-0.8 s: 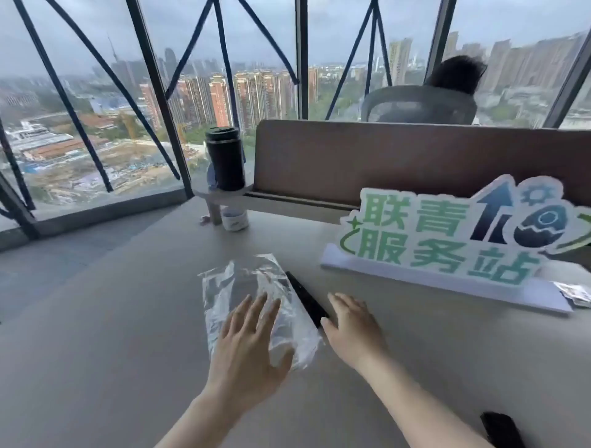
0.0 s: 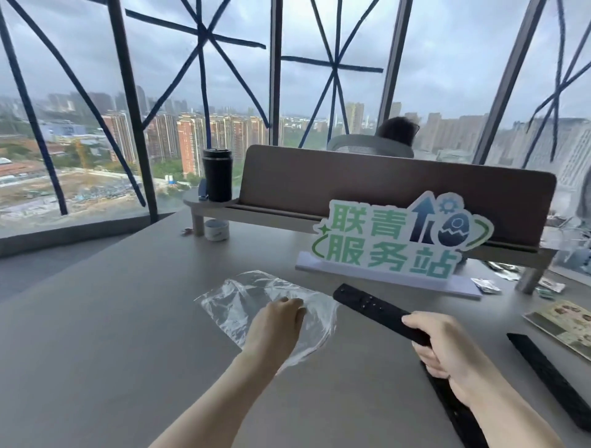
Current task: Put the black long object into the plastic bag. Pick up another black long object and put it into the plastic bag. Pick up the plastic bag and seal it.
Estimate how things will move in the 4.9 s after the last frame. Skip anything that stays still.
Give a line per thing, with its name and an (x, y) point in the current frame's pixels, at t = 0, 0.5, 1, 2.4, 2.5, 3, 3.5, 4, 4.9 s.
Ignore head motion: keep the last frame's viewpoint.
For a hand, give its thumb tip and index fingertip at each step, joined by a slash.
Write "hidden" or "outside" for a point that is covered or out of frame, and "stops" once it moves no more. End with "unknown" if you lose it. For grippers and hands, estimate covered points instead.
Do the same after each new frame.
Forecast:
clear plastic zip bag: (268, 316) (335, 337) (344, 348) (367, 360) (368, 361) (364, 364) (374, 365) (451, 338) outside
long black remote control: (386, 315) (358, 363) (358, 363) hidden hidden hidden hidden hidden hidden
long black remote control: (455, 408) (450, 401) (444, 393) (404, 379) (404, 379) hidden hidden hidden hidden
long black remote control: (552, 380) (552, 380) (552, 380) (549, 384) (536, 410) (398, 385) (389, 376) hidden hidden
left hand: (302, 305)/(298, 311) (367, 324)/(361, 344) (370, 345)/(367, 352) (408, 350)/(402, 367) (407, 348)/(400, 369) (396, 352)/(396, 363) (343, 405)/(366, 369) (380, 228)/(383, 226) (480, 278)/(492, 292)
right hand: (405, 324)/(431, 332) (404, 365)/(393, 370) (473, 419)/(496, 440) (572, 405)/(581, 425) (578, 432)/outside (463, 408)/(443, 397) (449, 371)/(436, 365) (537, 245)/(524, 244) (547, 299)/(537, 264)

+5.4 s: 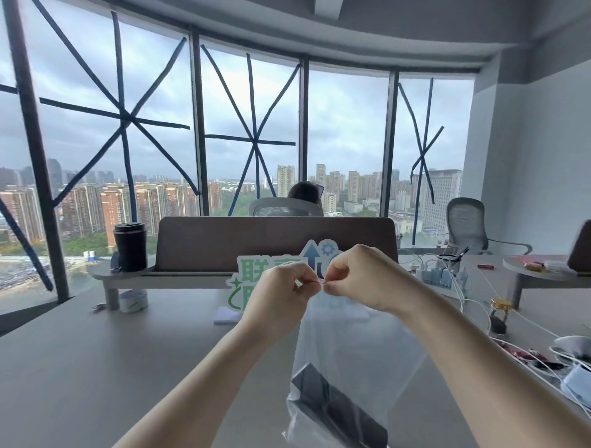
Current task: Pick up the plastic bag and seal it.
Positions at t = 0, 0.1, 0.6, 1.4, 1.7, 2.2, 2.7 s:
clear plastic zip bag: (353, 368) (352, 369) (322, 362) (262, 353) (218, 347) (153, 281) (137, 338)
left hand: (317, 284)/(320, 292) (315, 283)/(319, 290) (278, 272)/(281, 280) (207, 269)/(210, 273) (170, 274)/(172, 279) (111, 259)/(114, 257) (73, 361)/(84, 349)
right hand: (322, 286)/(328, 292) (321, 285)/(328, 293) (331, 281)/(338, 289) (314, 274)/(330, 285) (265, 273)/(287, 284) (189, 254)/(188, 263) (182, 336)/(179, 335)

